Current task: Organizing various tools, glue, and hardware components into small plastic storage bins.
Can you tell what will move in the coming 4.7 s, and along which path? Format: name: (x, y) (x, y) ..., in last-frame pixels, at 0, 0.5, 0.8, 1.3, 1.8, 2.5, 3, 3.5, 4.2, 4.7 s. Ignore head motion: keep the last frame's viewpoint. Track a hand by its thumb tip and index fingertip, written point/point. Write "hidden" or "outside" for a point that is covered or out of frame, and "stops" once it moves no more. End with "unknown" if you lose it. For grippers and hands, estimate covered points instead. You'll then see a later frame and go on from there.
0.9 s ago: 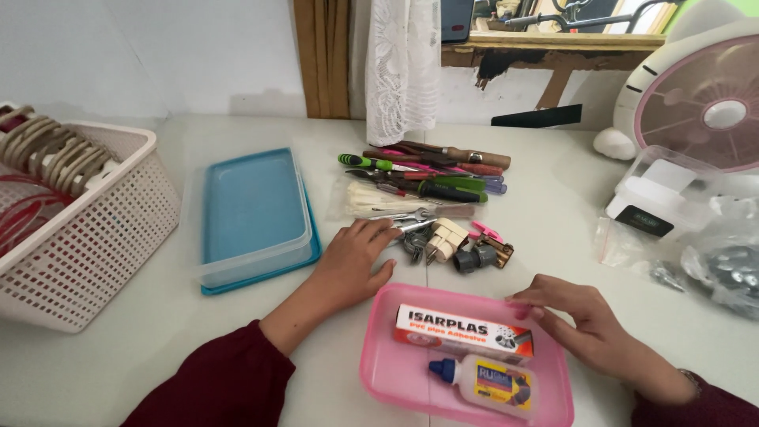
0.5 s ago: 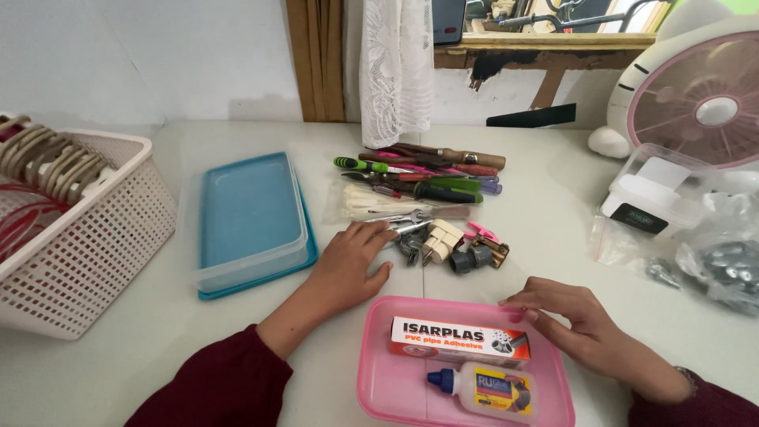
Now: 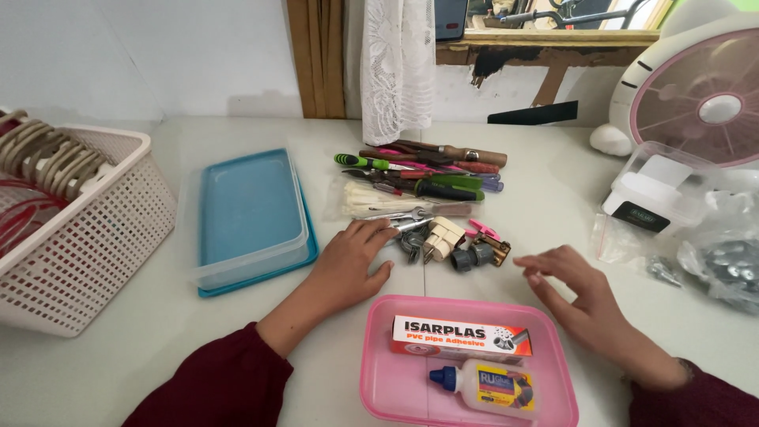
left hand: (388, 266)/(392, 231) (388, 267)/(393, 232) (389, 267)/(393, 232) (389, 268)/(394, 232) (389, 268)/(393, 231) (389, 265)/(392, 230) (364, 257)/(368, 211) (367, 258)/(364, 216) stops
right hand: (531, 281)/(517, 261) (509, 299)/(505, 238) (507, 306)/(495, 250) (509, 310)/(494, 258) (508, 304)/(505, 240) (495, 333)/(475, 254) (502, 333)/(479, 256) stops

